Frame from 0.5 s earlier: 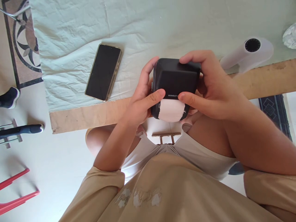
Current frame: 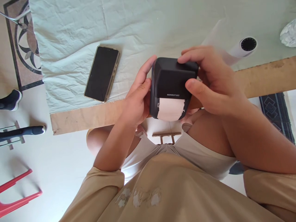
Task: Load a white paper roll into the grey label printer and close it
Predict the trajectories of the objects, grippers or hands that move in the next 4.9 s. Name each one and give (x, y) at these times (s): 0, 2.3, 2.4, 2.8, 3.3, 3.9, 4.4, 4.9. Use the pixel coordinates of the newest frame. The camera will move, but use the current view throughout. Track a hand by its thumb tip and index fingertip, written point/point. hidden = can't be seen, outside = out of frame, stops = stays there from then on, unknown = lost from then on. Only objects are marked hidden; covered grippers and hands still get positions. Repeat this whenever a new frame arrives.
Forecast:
white paper roll with narrow core: (171, 109) (209, 57) (202, 61) stops
white paper roll with wide black core: (241, 50) (241, 50) (241, 50) (241, 50) (253, 42) (255, 45) (229, 53) (176, 70)
left hand: (153, 70)/(155, 58) (153, 72)/(154, 63) (154, 73)/(154, 63) (158, 77)/(154, 63) (161, 77)/(156, 62) (160, 75)/(156, 62) (162, 73)/(156, 62) (160, 75)/(154, 62)
right hand: (181, 86)/(174, 66) (191, 76)/(199, 49) (190, 79)/(196, 50) (215, 65)/(240, 26) (249, 48)/(261, 26) (249, 50)/(256, 24) unknown

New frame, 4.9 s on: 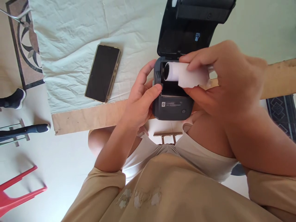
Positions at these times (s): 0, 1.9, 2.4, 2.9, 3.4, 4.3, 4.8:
grey label printer: (175, 86) (175, 89) (175, 89) (175, 87) (171, 86) (170, 81) (169, 78)
white paper roll with wide black core: (185, 73) (150, 140) (155, 140) (163, 131) (154, 129) (167, 96) (214, 64)
left hand: (162, 75)/(156, 61) (167, 104)/(168, 78) (172, 88)/(169, 75) (153, 71)/(171, 71) (135, 60)/(156, 86) (158, 74)/(167, 74) (153, 67)/(163, 74)
right hand: (187, 80)/(182, 73) (182, 110)/(185, 66) unknown

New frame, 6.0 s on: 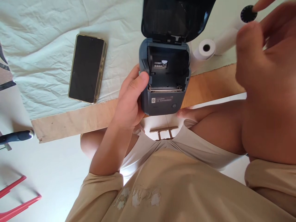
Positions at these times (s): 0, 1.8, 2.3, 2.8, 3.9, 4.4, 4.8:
white paper roll with narrow core: (203, 51) (233, 28) (220, 31) hidden (167, 74) (165, 91) (170, 93)
left hand: (136, 56)/(157, 69) (139, 50)/(159, 70) (145, 59)/(161, 69) (140, 61)/(157, 72) (146, 62)/(154, 70) (170, 91)/(156, 68) (167, 97)/(156, 61)

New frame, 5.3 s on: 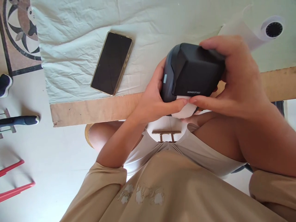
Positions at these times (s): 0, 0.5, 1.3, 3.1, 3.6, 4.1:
grey label printer: (192, 75) (194, 76) (190, 76) (183, 73) stops
white paper roll with narrow core: (185, 108) (189, 108) (188, 103) hidden (228, 57) (230, 56)
right hand: (185, 101)/(198, 37) (193, 99)/(201, 39) (192, 88)/(190, 48) outside/(253, 18) (211, 73)/(223, 41) (213, 75)/(237, 17)

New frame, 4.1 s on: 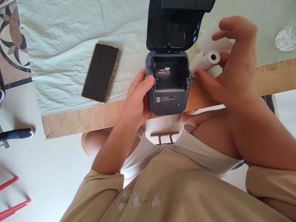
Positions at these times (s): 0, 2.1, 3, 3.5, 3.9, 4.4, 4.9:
grey label printer: (168, 79) (169, 80) (168, 79) (169, 79) (168, 81) (169, 80) (174, 83)
white paper roll with wide black core: (217, 38) hidden (257, 26) (220, 50) (177, 77) (169, 88) (175, 106)
left hand: (155, 64)/(161, 72) (152, 67)/(161, 71) (149, 67)/(159, 70) (154, 67)/(159, 70) (152, 72)/(157, 70) (166, 87)/(161, 72) (174, 99)/(160, 74)

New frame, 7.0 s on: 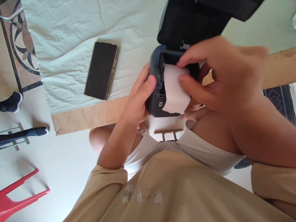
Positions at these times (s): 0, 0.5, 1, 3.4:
white paper roll with narrow core: (207, 52) (207, 52) (207, 52) (172, 90)
white paper roll with wide black core: (176, 83) (214, 54) (247, 28) hidden
left hand: (156, 58)/(167, 68) (146, 60)/(162, 71) (137, 61)/(161, 69) (167, 97)/(159, 68)

